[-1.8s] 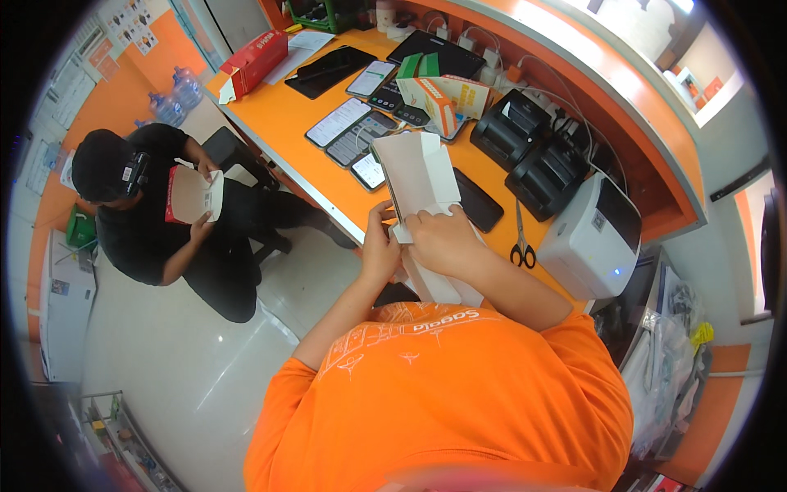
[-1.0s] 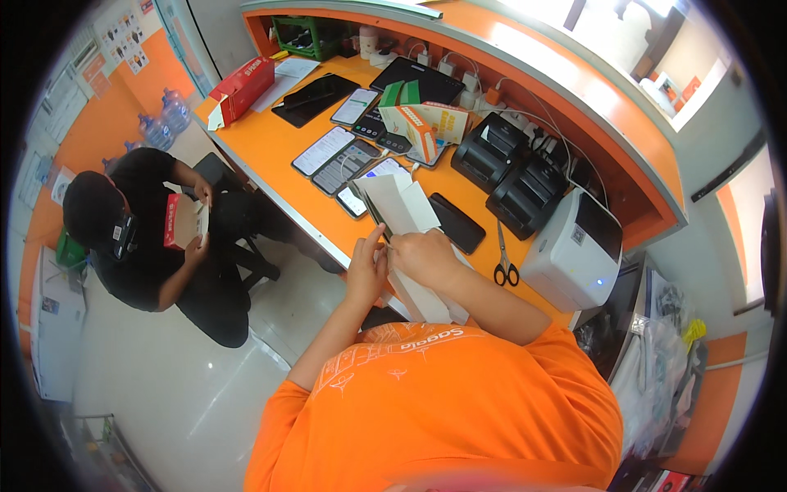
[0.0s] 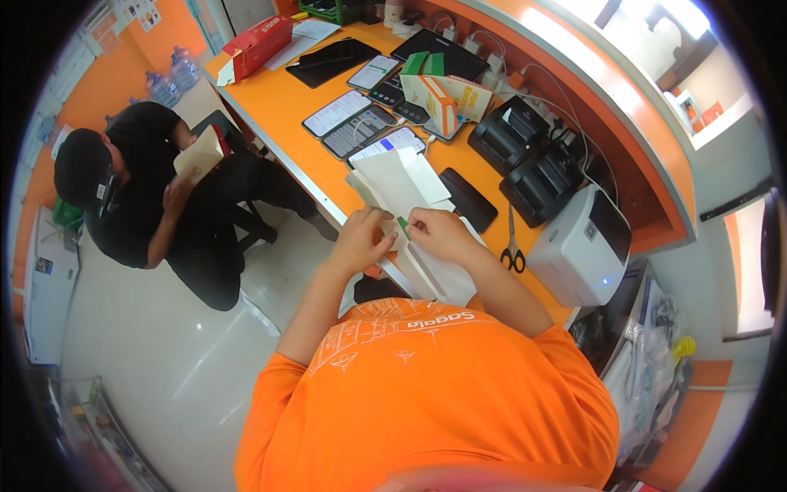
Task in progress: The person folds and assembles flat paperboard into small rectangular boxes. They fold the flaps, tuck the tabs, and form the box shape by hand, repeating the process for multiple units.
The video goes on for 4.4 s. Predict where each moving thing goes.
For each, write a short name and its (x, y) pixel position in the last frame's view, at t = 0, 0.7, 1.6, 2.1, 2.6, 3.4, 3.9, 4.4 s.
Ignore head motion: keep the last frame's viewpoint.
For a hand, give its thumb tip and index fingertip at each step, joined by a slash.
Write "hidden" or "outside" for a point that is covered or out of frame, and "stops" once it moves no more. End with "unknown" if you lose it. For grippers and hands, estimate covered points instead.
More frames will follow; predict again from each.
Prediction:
printed paperboard box with white inside: (413, 215) (365, 175) (382, 187) (375, 190) (366, 182) (343, 175) (376, 143) (385, 165)
left hand: (389, 236)/(388, 220) (348, 208)/(353, 198) (337, 224)/(334, 200) (337, 196)/(331, 191) (362, 214)/(354, 205) (340, 238)/(324, 190) (369, 242)/(378, 247) (362, 225)/(364, 229)
right hand: (409, 230)/(415, 230) (370, 247)/(362, 230) (382, 225)/(363, 206) (405, 192)/(414, 182) (383, 213)/(396, 208) (360, 242)/(352, 199) (501, 143)/(443, 134) (426, 195)/(418, 198)

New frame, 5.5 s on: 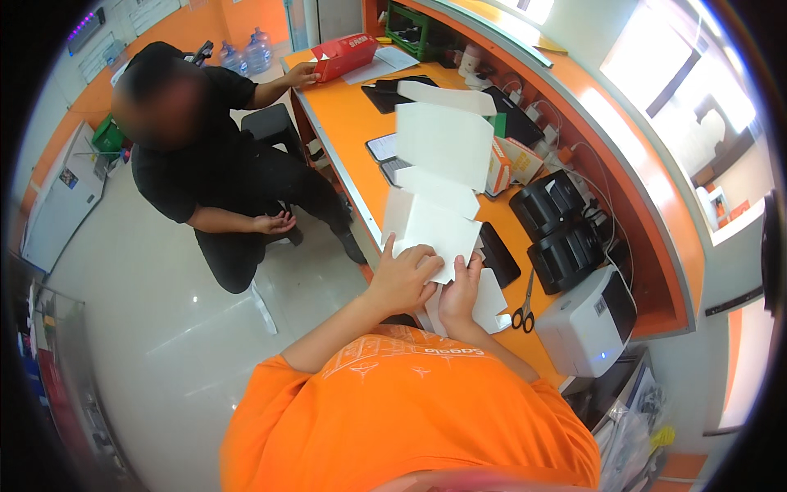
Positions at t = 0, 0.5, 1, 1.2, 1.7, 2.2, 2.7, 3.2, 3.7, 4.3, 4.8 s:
printed paperboard box with white inside: (439, 178) (447, 177) (414, 216) (427, 193) (403, 215) (363, 250) (357, 242) (353, 234) (369, 203) (370, 221) (373, 223)
left hand: (433, 288)/(436, 265) (435, 279)/(433, 261) (429, 285)/(430, 262) (427, 283)/(431, 266) (425, 259)/(420, 262) (427, 265)/(428, 257) (430, 259)/(435, 252) (427, 257)/(431, 248) (414, 241)/(418, 230) (407, 267)/(422, 231) (384, 224)/(386, 213)
right hand: (460, 258)/(459, 249) (454, 265)/(457, 254) (447, 264)/(448, 256) (449, 263)/(449, 253) (444, 265)/(446, 264) (439, 270)/(441, 263) (441, 260)/(447, 255) (437, 256)/(438, 250) (421, 271)/(416, 251) (416, 256)/(421, 215) (421, 251)/(417, 229)

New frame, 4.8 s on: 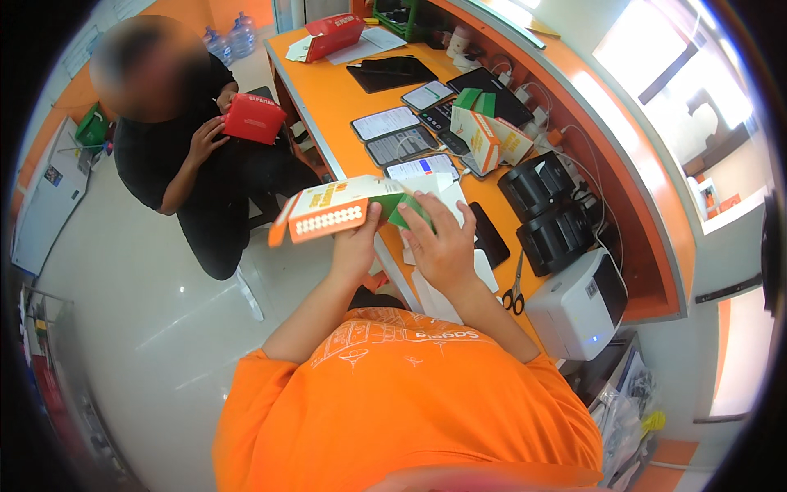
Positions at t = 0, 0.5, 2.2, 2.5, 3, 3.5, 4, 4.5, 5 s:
printed paperboard box with white inside: (359, 203) (349, 212) (421, 195) (445, 222) (417, 202) (423, 237) (377, 220) (352, 193) (354, 181)
left hand: (370, 204)/(372, 192) (408, 216)/(393, 199) (423, 246)/(419, 231) (444, 275)/(449, 245) (397, 215)/(401, 203) (420, 199)/(419, 187) (386, 209)/(381, 201) (391, 206)/(382, 199) (406, 197)/(401, 188)
right hand: (409, 231)/(405, 208) (420, 218)/(424, 210) (438, 242)/(450, 200) (444, 231)/(448, 198) (433, 231)/(435, 217) (473, 213)/(477, 204) (435, 203)/(432, 198) (419, 202)/(419, 198) (416, 190)/(422, 184)

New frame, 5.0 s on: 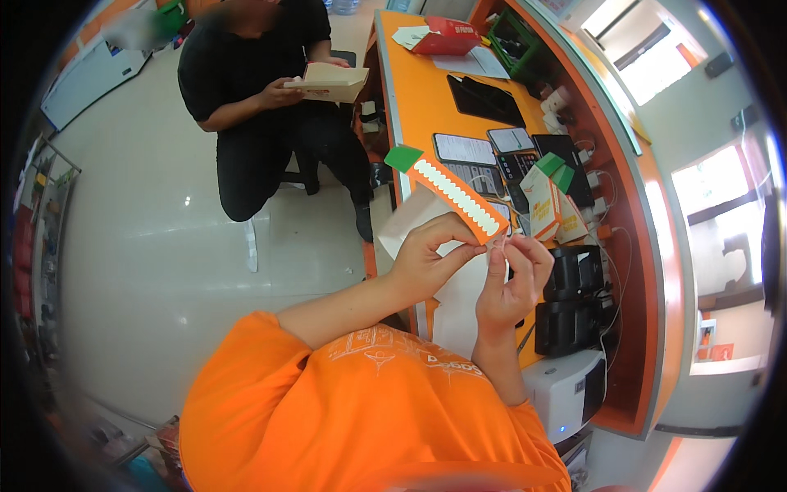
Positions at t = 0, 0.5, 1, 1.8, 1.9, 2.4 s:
printed paperboard box with white inside: (437, 212) (515, 236) (503, 235) (451, 240) (453, 239) (388, 183)
left hand: (479, 252)/(479, 242) (526, 266)/(533, 253) (503, 265)/(500, 257) (492, 245)/(500, 224) (489, 247)/(498, 226) (435, 231)/(441, 215)
right hand: (490, 249)/(500, 247) (531, 264)/(549, 271) (518, 264)/(532, 272) (509, 275)/(518, 257) (505, 277)/(512, 261) (432, 278)/(441, 237)

